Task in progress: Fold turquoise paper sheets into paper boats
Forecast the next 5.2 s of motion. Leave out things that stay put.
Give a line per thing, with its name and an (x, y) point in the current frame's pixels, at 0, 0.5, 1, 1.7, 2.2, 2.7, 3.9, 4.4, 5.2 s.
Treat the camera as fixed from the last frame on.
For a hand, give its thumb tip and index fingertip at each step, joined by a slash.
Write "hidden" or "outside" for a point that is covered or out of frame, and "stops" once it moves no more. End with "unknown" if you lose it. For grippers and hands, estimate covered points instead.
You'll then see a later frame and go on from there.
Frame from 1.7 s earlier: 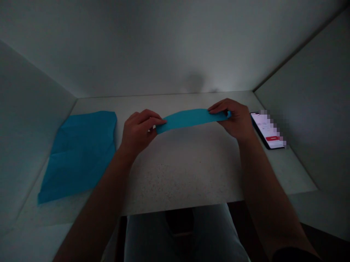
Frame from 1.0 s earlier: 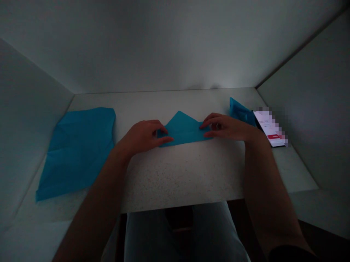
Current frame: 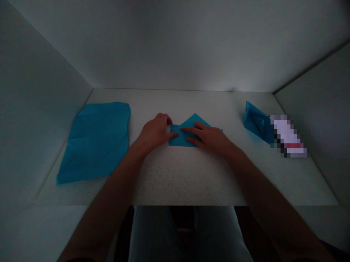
turquoise folded paper boat: (194, 130) (193, 129) (195, 133) (195, 134) (195, 135) (196, 136) (202, 136) (200, 136) (191, 141)
left hand: (174, 134)/(170, 124) (177, 130)/(176, 129) (177, 130)/(178, 129) (177, 131)/(177, 130) (177, 132)/(176, 127) (176, 133)/(173, 131) (178, 132)/(177, 131) (181, 128)/(177, 130) (188, 121)/(183, 118)
right hand: (187, 137)/(182, 128) (187, 138)/(182, 129) (210, 126)/(211, 121) (216, 131)/(218, 128) (216, 132)/(215, 132) (217, 141)/(219, 138) (223, 130)/(225, 127) (225, 125)/(221, 126) (198, 134)/(197, 117)

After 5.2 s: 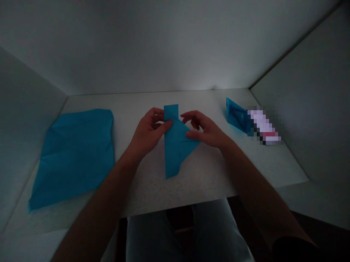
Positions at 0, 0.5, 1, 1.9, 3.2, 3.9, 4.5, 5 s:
turquoise folded paper boat: (177, 141) (185, 119) (184, 126) (182, 126) (188, 126) (188, 126) (187, 127) (182, 125)
left hand: (173, 122)/(168, 119) (165, 115)/(157, 109) (165, 131)/(164, 132) (168, 134)/(170, 131) (173, 135)/(176, 134) (174, 136)/(176, 134) (172, 138)/(174, 132) (171, 138)/(173, 132)
right hand: (183, 134)/(182, 117) (192, 123)/(189, 120) (189, 127)/(184, 121) (184, 129)/(178, 125) (208, 128)/(206, 128) (209, 131)/(201, 128) (205, 132)/(200, 127) (200, 126)/(197, 125)

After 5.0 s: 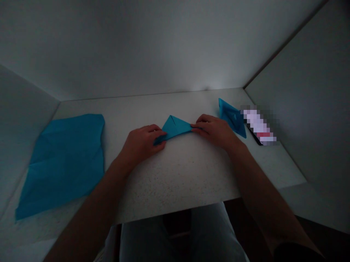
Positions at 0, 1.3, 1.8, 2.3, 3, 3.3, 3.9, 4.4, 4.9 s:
turquoise folded paper boat: (175, 127) (176, 127) (173, 120) (172, 119) (175, 121) (176, 124) (176, 123) (179, 129) (178, 138)
left hand: (163, 141)/(166, 134) (175, 136)/(169, 127) (169, 125)/(166, 125) (170, 127)/(152, 108) (163, 124)/(162, 118) (163, 122)/(158, 121) (167, 131)/(165, 117) (162, 125)/(164, 129) (168, 132)/(168, 134)
right hand: (192, 128)/(190, 126) (183, 130)/(183, 128) (177, 143)/(174, 133) (181, 135)/(180, 115) (190, 125)/(189, 122) (191, 122)/(195, 117) (188, 127)/(187, 114) (191, 121)/(191, 122) (186, 126)/(187, 122)

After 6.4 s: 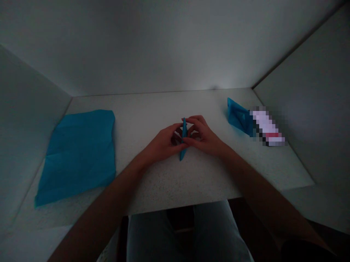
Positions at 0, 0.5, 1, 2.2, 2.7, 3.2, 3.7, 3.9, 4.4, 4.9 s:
turquoise folded paper boat: (184, 137) (186, 138) (186, 136) (184, 131) (183, 126) (184, 125) (183, 138) (184, 136) (181, 119) (184, 117)
left hand: (189, 145)/(187, 127) (189, 145)/(189, 126) (183, 138)/(184, 124) (173, 127)/(177, 121) (178, 127)/(176, 121) (182, 131)/(175, 118) (186, 129)/(183, 129) (184, 126)/(180, 128) (161, 110)/(156, 114) (180, 131)/(168, 110)
right hand: (182, 140)/(180, 122) (185, 141)/(178, 120) (190, 135)/(183, 117) (191, 128)/(183, 119) (192, 127)/(186, 121) (187, 131)/(188, 117) (183, 135)/(190, 137) (186, 129)/(192, 136) (200, 114)/(202, 123) (209, 113)/(206, 117)

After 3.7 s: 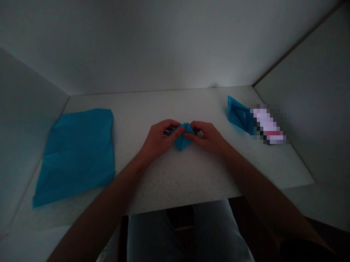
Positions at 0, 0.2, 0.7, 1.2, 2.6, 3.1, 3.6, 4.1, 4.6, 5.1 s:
turquoise folded paper boat: (183, 137) (184, 135) (181, 118) (184, 116) (183, 117) (188, 122) (185, 117) (189, 119) stops
left hand: (186, 128)/(182, 128) (184, 125)/(180, 126) (161, 108)/(155, 112) (179, 130)/(168, 109) (164, 108)/(163, 123) (182, 127)/(178, 127) (176, 120)/(171, 126) (177, 119)/(175, 128) (166, 110)/(175, 123) (167, 109)/(173, 116)
right hand: (183, 134)/(191, 136) (186, 128)/(193, 134) (200, 113)/(202, 122) (210, 112)/(207, 116) (197, 114)/(191, 129) (185, 127)/(188, 132) (193, 116)/(194, 129) (203, 108)/(198, 123) (216, 102)/(198, 106) (220, 99)/(206, 96)

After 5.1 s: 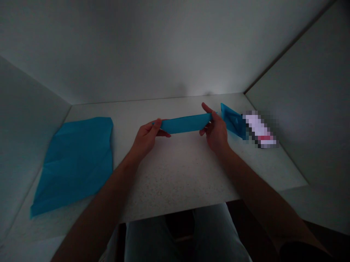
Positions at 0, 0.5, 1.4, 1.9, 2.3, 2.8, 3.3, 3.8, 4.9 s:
turquoise folded paper boat: (185, 124) (183, 124) (175, 128) (171, 132) (190, 132) (235, 139) (240, 140) stops
flat turquoise paper sheet: (76, 162) (76, 162) (76, 162) (76, 162) (76, 162) (76, 162) (76, 162) (77, 157) (159, 156)
left hand: (163, 117)/(169, 123) (161, 116)/(166, 120) (157, 128)/(161, 116) (156, 122)/(154, 114) (153, 118)/(149, 111) (156, 121)/(153, 113) (125, 150)/(114, 128) (68, 200)/(84, 185) (132, 126)/(130, 121)
right hand: (212, 107)/(200, 103) (212, 109)/(198, 108) (196, 125)/(191, 118) (188, 138)/(183, 134) (208, 143)/(208, 142) (248, 152)/(250, 147) (252, 228)/(250, 220) outside/(229, 248) (235, 158)/(232, 135)

